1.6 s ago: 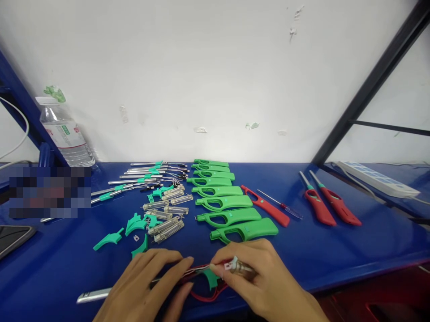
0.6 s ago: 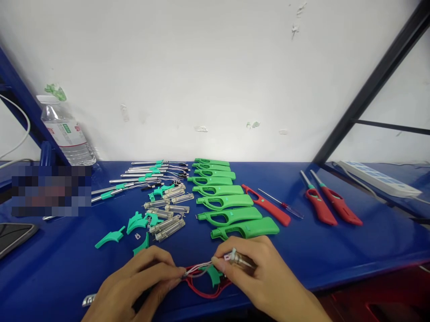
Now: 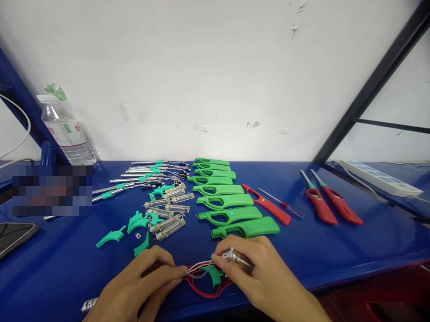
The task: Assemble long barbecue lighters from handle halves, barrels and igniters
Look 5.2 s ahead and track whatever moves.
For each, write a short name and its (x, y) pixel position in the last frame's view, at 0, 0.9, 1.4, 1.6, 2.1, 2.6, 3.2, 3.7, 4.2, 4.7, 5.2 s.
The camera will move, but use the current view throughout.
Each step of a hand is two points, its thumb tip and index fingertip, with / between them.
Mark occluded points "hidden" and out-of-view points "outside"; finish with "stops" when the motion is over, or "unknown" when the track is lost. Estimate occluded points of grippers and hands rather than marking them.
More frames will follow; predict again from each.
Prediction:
red lighter body with metal barrel: (201, 279) (202, 280) (201, 280) (201, 279) (202, 279) (202, 281) (212, 282) stops
clear lighter gas tank: (239, 259) (242, 258) (239, 260) (239, 261) (238, 264) (238, 264) (239, 263) (254, 240) (242, 242) (235, 253) (234, 254)
right hand: (213, 256)/(213, 269) (214, 255)/(215, 267) (214, 255)/(222, 280) (214, 255)/(225, 281) (213, 259)/(237, 284) (214, 261)/(224, 284) (214, 259)/(225, 281) (235, 233)/(231, 239) (231, 240)/(222, 241) (224, 253)/(212, 252) (224, 255)/(211, 251)

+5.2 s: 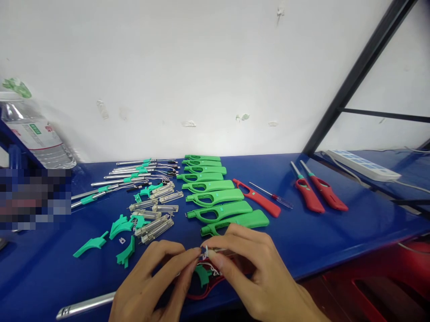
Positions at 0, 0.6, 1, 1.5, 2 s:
right hand: (210, 255)/(197, 252) (208, 257)/(194, 257) (205, 260)/(192, 256) (203, 263)/(188, 255) (208, 256)/(193, 251)

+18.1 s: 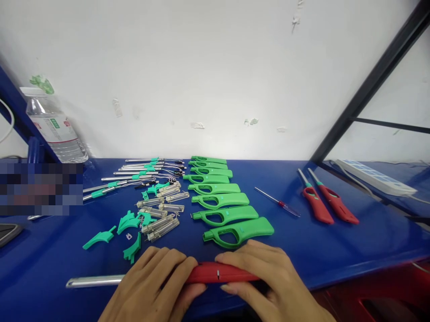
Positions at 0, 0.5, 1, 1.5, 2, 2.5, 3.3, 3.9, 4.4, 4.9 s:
red lighter body with metal barrel: (198, 276) (196, 277) (193, 276) (192, 272) stops
right hand: (222, 287)/(214, 268) (217, 285)/(210, 261) (228, 269)/(224, 233) (247, 250)/(234, 237) (256, 255)/(239, 255) (258, 261)/(243, 254) (258, 259)/(242, 253) (257, 259)/(242, 255) (260, 261)/(244, 257) (285, 208)/(277, 204)

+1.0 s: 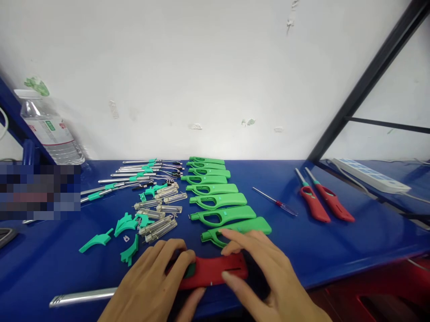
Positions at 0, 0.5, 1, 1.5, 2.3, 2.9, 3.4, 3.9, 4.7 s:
red lighter body with metal barrel: (191, 277) (191, 273) (189, 272) (188, 271) (189, 271) (189, 271) (189, 271) (189, 270) (187, 286)
red handle cover half: (210, 270) (210, 266) (209, 266) (209, 266) (209, 266) (209, 266) (209, 266) (211, 265) (211, 282)
left hand: (192, 274)/(195, 258) (193, 271)/(194, 254) (194, 261)/(198, 214) (180, 220)/(191, 188) (181, 219)/(196, 194) (182, 222)/(200, 197) (181, 225)/(199, 215) (173, 228)/(194, 226) (187, 243)/(199, 247)
right hand: (226, 270)/(221, 233) (245, 250)/(231, 238) (253, 255)/(236, 255) (255, 260)/(240, 254) (255, 259)/(239, 254) (254, 259)/(239, 255) (257, 261)/(240, 258) (282, 207)/(274, 204) (281, 211)/(273, 206)

